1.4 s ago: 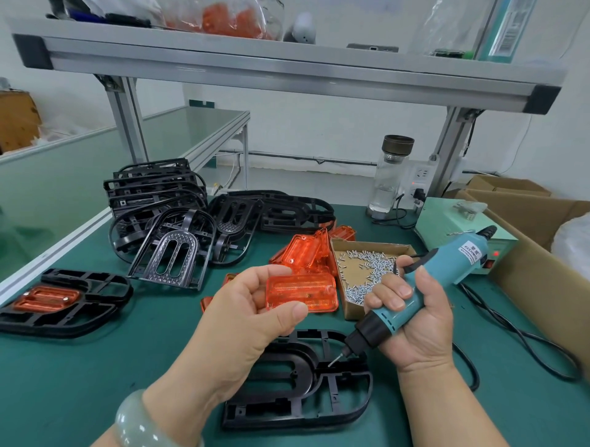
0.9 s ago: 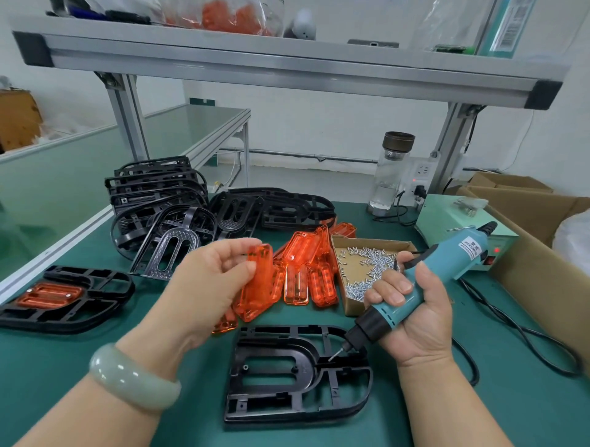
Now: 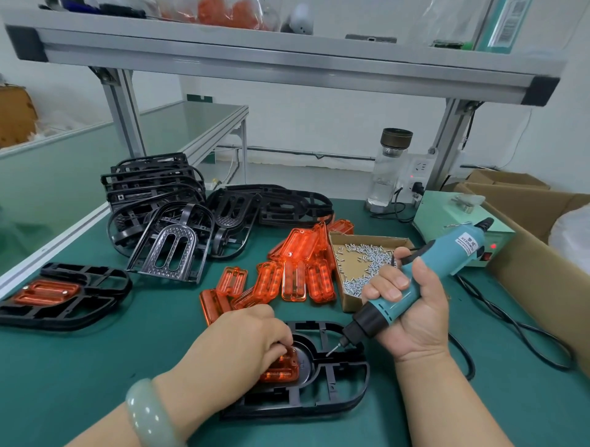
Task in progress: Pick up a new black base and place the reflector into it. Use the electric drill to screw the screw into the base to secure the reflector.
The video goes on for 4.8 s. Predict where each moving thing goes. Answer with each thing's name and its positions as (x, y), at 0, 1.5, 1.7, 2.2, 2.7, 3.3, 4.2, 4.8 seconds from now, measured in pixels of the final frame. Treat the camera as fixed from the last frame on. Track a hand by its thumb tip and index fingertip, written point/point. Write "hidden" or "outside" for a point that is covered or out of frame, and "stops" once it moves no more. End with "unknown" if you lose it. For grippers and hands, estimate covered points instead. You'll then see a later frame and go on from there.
small silver screw: hidden hidden hidden hidden hidden hidden (305, 311) (295, 319)
left hand: (296, 335)/(301, 332) (355, 270)/(357, 275) (367, 260)/(373, 261) (344, 238)/(342, 227) (215, 247)/(228, 262) (277, 310)/(283, 300) (298, 305)/(304, 318) (287, 315)/(287, 311)
right hand: (419, 265)/(401, 253) (423, 258)/(404, 246) (423, 257)/(405, 245) (420, 248)/(404, 247) (421, 248)/(410, 245) (412, 259)/(406, 258) (411, 259)/(405, 256) (409, 256)/(404, 253)

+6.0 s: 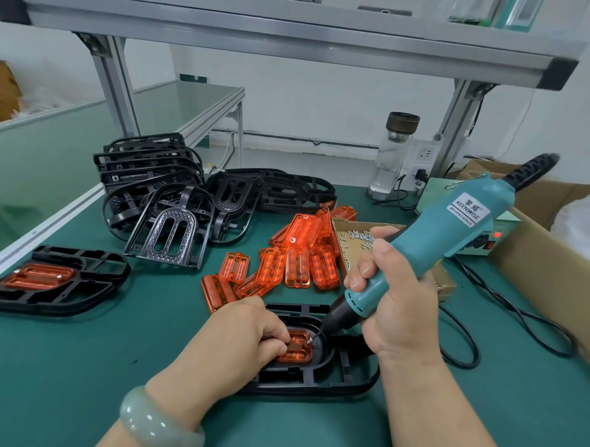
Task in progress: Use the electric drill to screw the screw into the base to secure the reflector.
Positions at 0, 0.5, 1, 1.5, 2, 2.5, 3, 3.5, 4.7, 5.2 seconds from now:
teal electric screwdriver: (424, 244) (345, 219) (359, 222) (359, 223) (377, 216) (438, 250) (445, 260) (443, 255) (425, 271) (423, 276)
left hand: (289, 341)/(296, 338) (295, 336)/(301, 332) (300, 336)/(305, 330) (301, 333)/(306, 329) (299, 334)/(304, 329) (291, 321)/(297, 330) (365, 250)/(372, 249) (365, 251)/(362, 254) (296, 296)/(297, 277) (298, 284)/(310, 287)
right hand: (370, 245)/(371, 237) (296, 251)/(294, 232) (307, 255)/(310, 242) (308, 252)/(314, 244) (318, 236)/(318, 220) (409, 231)/(405, 226) (425, 241)/(417, 237) (420, 238)/(413, 233) (424, 243)/(418, 242) (421, 244)/(418, 246)

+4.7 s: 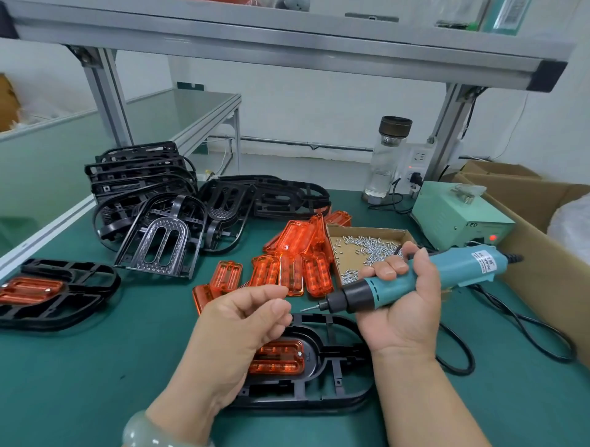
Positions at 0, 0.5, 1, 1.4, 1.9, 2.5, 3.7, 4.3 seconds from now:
black plastic base: (300, 365) (300, 365) (300, 365) (300, 365) (300, 365) (300, 365) (298, 363) (320, 363)
orange reflector: (276, 358) (276, 358) (276, 358) (276, 358) (276, 358) (276, 358) (273, 357) (303, 356)
small silver screw: (301, 357) hidden hidden hidden hidden hidden (299, 357) (330, 353)
small silver screw: hidden (297, 301) (297, 302) (300, 300) (302, 300) (297, 306) (297, 305) (291, 326)
left hand: (285, 306)/(286, 286) (288, 294)/(300, 296) (289, 294)/(300, 301) (290, 294)/(301, 314) (292, 294)/(299, 318) (289, 306)/(299, 298) (251, 348)/(254, 344) (289, 363)/(287, 324)
right hand: (415, 249)/(410, 248) (413, 250)/(410, 253) (408, 249)/(405, 251) (410, 248)/(405, 249) (411, 247)/(407, 250) (408, 248)/(404, 250) (420, 251)/(413, 253) (395, 246)/(392, 249)

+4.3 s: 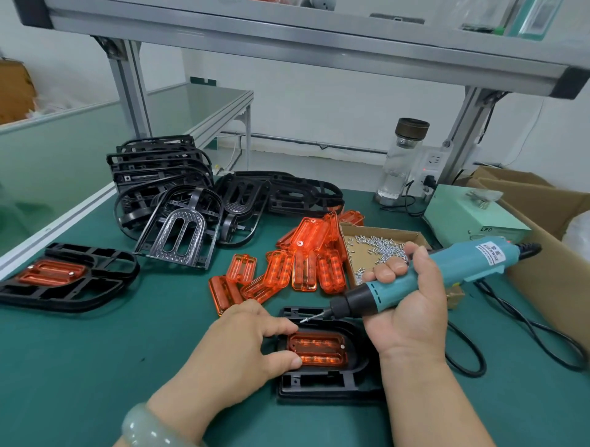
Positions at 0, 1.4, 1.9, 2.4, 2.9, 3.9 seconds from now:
teal electric screwdriver: (427, 276) (408, 252) (333, 223) (339, 224) (333, 226) (383, 214)
small silver screw: (303, 321) (298, 342) hidden hidden hidden (294, 345)
left hand: (303, 355)/(302, 318) (302, 355)/(301, 323) (305, 356)/(307, 350) (305, 357)/(306, 335) (307, 357)/(306, 349) (303, 356)/(306, 327)
right hand: (414, 246)/(411, 248) (365, 243)/(365, 240) (283, 249)/(284, 233) (290, 243)/(291, 226) (284, 252)/(282, 226) (327, 224)/(331, 209)

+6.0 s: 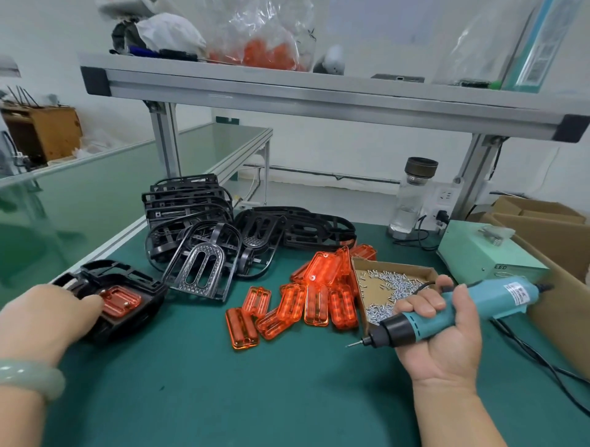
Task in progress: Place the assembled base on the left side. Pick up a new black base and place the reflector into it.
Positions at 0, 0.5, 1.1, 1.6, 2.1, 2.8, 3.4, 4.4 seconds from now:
teal electric screwdriver: hidden hidden (442, 308) (439, 305) (442, 306) (452, 308) (464, 311) (453, 308)
black plastic base: (204, 261) (204, 261) (204, 261) (226, 244) (243, 227) (271, 273) (306, 371) (310, 395)

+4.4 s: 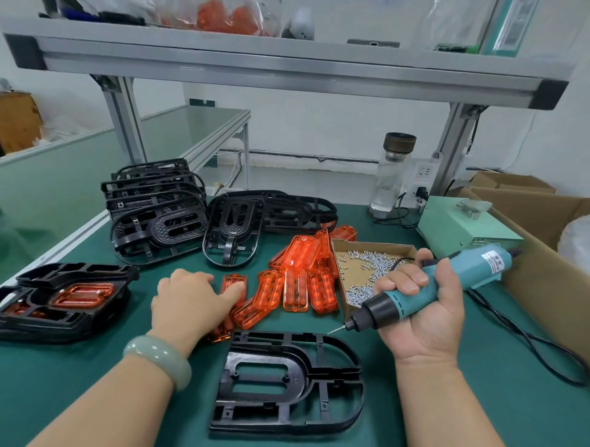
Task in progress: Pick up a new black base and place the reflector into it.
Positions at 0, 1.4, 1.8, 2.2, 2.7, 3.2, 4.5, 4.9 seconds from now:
orange reflector: (219, 324) (260, 299) (264, 352) (261, 373) (264, 378) (268, 378) hidden (279, 372)
left hand: (241, 282)/(217, 285) (251, 289)/(268, 283) (256, 334)/(251, 341) (264, 343)/(252, 353) (272, 344)/(268, 337) (270, 365)/(282, 351) (359, 274)/(353, 277) (338, 234)/(342, 237)
right hand: (439, 257)/(424, 254) (433, 250)/(417, 255) (438, 263)/(415, 254) (427, 259)/(413, 257) (427, 259)/(414, 256) (427, 259)/(412, 257) (442, 260)/(417, 249) (438, 256)/(420, 251)

